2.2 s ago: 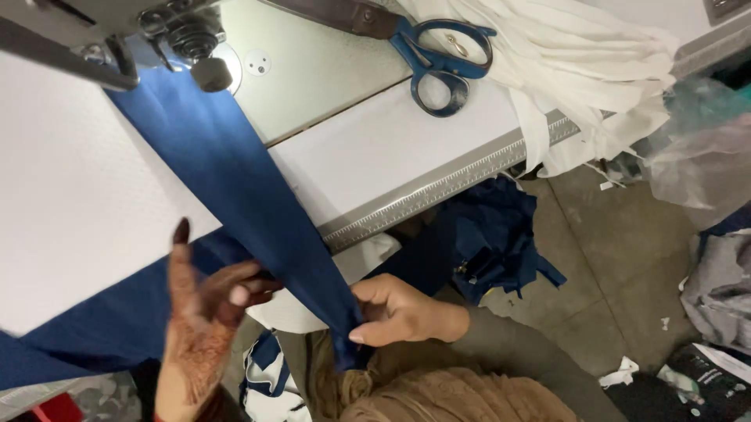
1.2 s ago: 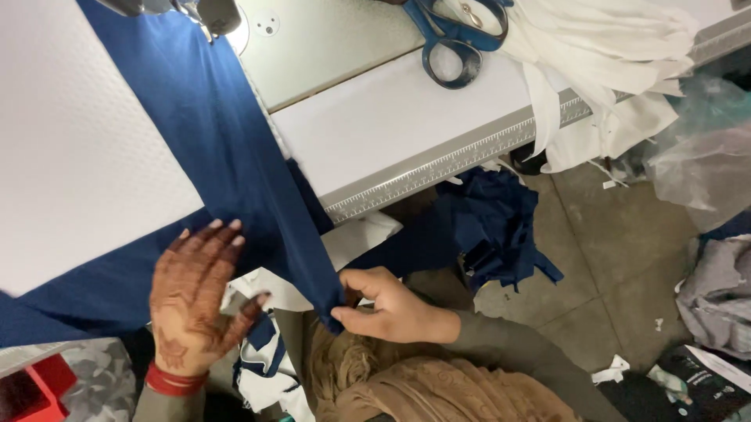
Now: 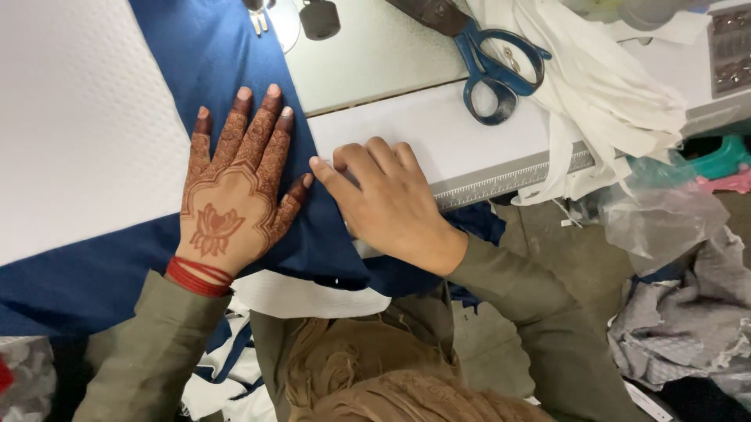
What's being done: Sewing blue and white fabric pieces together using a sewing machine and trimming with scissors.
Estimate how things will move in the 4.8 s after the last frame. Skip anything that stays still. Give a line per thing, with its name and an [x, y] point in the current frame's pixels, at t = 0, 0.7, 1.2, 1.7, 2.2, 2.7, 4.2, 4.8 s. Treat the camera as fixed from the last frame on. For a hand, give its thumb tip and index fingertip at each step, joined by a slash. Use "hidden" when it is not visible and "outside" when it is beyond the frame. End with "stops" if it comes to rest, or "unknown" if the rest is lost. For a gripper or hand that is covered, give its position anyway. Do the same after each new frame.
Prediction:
white fabric panel with blue border: [164, 158] [115, 105] [167, 119] [151, 135] [143, 125] [144, 127] [139, 67] [119, 67]
blue-handled scissors: [467, 38] [467, 38] [470, 52] [519, 66] [488, 88] [448, 76] [526, 70] [526, 70]
left hand: [305, 175]/[284, 111] [256, 78]/[215, 20] [355, 253]/[336, 191] [331, 228]/[331, 197] [336, 222]/[329, 205] [346, 221]/[348, 199] [277, 81]/[282, 65] [251, 101]/[271, 63]
right hand: [337, 186]/[312, 161] [300, 86]/[266, 53] [493, 111]/[496, 71] [546, 70]/[545, 84] [515, 86]/[512, 85] [536, 71]/[530, 63] [316, 200]/[311, 145] [323, 77]/[278, 60]

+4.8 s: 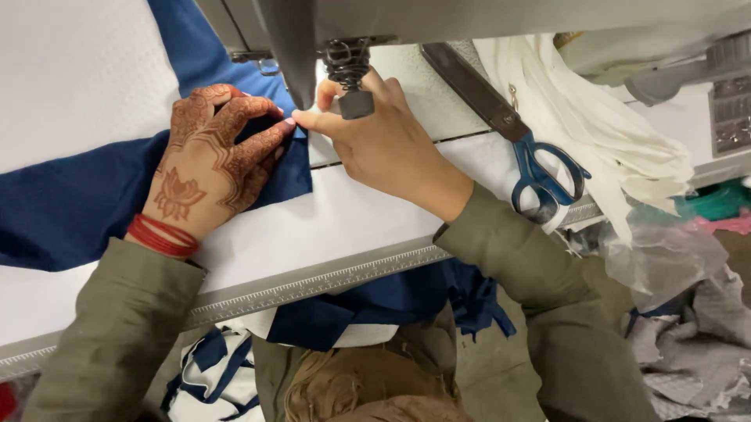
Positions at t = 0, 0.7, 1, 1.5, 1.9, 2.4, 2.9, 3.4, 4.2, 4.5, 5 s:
white fabric panel with blue border: [153, 129] [147, 131] [133, 127] [153, 132] [165, 117] [166, 126] [183, 127] [190, 128] [181, 146] [178, 146] [170, 144]
left hand: [269, 154]/[290, 125] [275, 135]/[287, 110] [250, 132]/[252, 98] [279, 159]/[289, 140] [272, 166]/[276, 151] [296, 165]/[317, 148] [305, 176]/[326, 153] [306, 177]/[320, 162] [306, 171]/[309, 156] [302, 162]/[304, 149] [306, 167]/[315, 160]
right hand: [336, 134]/[296, 120] [338, 129]/[298, 98] [316, 207]/[300, 177] [316, 210]/[308, 182] [315, 116]/[322, 88] [347, 90]/[354, 86] [347, 85]/[349, 82] [327, 77]/[346, 76] [338, 181]/[344, 166] [329, 172]/[335, 163] [335, 164]/[338, 155]

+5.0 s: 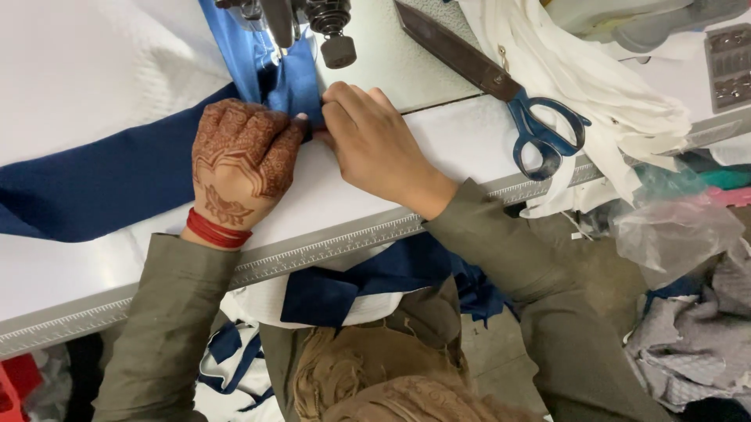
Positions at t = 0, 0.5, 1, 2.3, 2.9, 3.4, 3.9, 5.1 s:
white fabric panel with blue border: [164, 111] [166, 116] [160, 119] [159, 148] [205, 140] [205, 114] [155, 146] [134, 127]
left hand: [298, 134]/[307, 125] [294, 148]/[307, 126] [296, 146]/[309, 120] [193, 165]/[149, 159] [174, 127]/[175, 102] [224, 121]/[199, 134] [266, 148]/[285, 123] [290, 149]/[298, 129]
right hand: [329, 135]/[330, 124] [339, 129]/[339, 106] [327, 129]/[335, 124] [332, 135]/[335, 137] [329, 143]/[337, 146] [330, 133]/[337, 133] [331, 136]/[334, 139] [316, 136]/[322, 131]

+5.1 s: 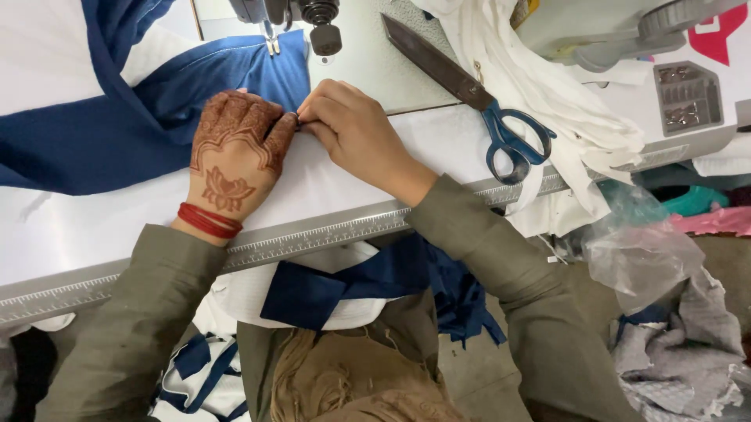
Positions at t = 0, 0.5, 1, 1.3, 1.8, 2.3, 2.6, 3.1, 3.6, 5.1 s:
white fabric panel with blue border: [135, 100] [139, 95] [142, 94] [141, 94] [135, 95] [138, 97] [141, 102] [138, 133] [138, 118] [140, 115]
left hand: [281, 135]/[290, 117] [282, 130]/[288, 122] [286, 128]/[281, 119] [290, 130]/[287, 115] [294, 126]/[296, 116] [287, 126]/[288, 119] [270, 132]/[270, 125] [280, 148]/[291, 134] [276, 104]/[275, 102] [251, 94]/[257, 89]
right hand: [306, 125]/[312, 119] [312, 124]/[312, 112] [315, 119]/[319, 111] [315, 118]/[320, 119] [315, 123]/[311, 122] [314, 119]/[309, 108] [310, 128]/[306, 126] [589, 85]/[607, 62] [580, 94]/[605, 66] [603, 101]/[608, 65]

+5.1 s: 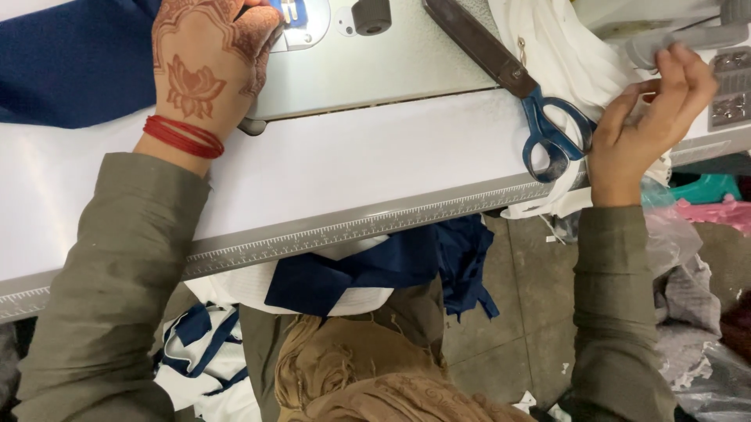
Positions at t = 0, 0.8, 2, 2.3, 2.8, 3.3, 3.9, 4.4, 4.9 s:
white fabric panel with blue border: [117, 53] [116, 47] [53, 99] [40, 111] [82, 222] [133, 282] [134, 287] [131, 290] [116, 297]
blue-handled scissors: [530, 96] [530, 96] [490, 145] [354, 228] [376, 340] [360, 344] [348, 339] [351, 318] [455, 169]
right hand: [641, 95]/[658, 55] [623, 96]/[609, 80] [511, 179]/[515, 157] [427, 219]/[391, 246] [440, 330]/[404, 332] [402, 365]/[395, 336] [393, 356]/[387, 333] [378, 324]/[379, 323] [475, 195]/[493, 180]

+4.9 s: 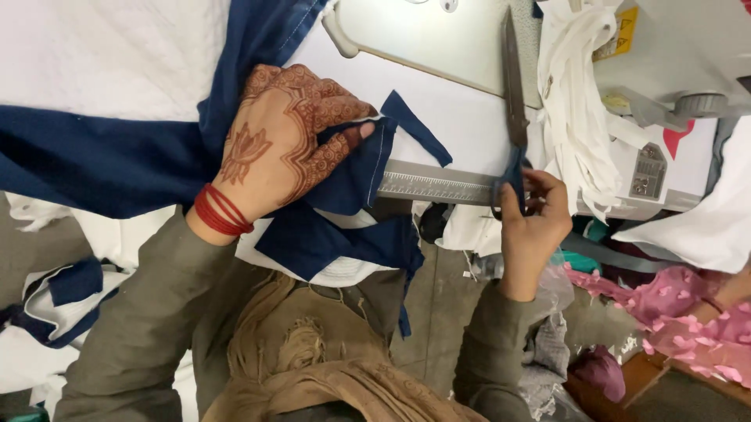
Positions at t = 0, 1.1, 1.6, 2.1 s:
white fabric panel with blue border: [194, 117] hidden hidden outside
blue-handled scissors: [516, 152] [579, 133] stops
right hand: [498, 189]/[516, 181] [279, 224]/[281, 220] [255, 199]/[260, 162] [345, 125]/[360, 108]

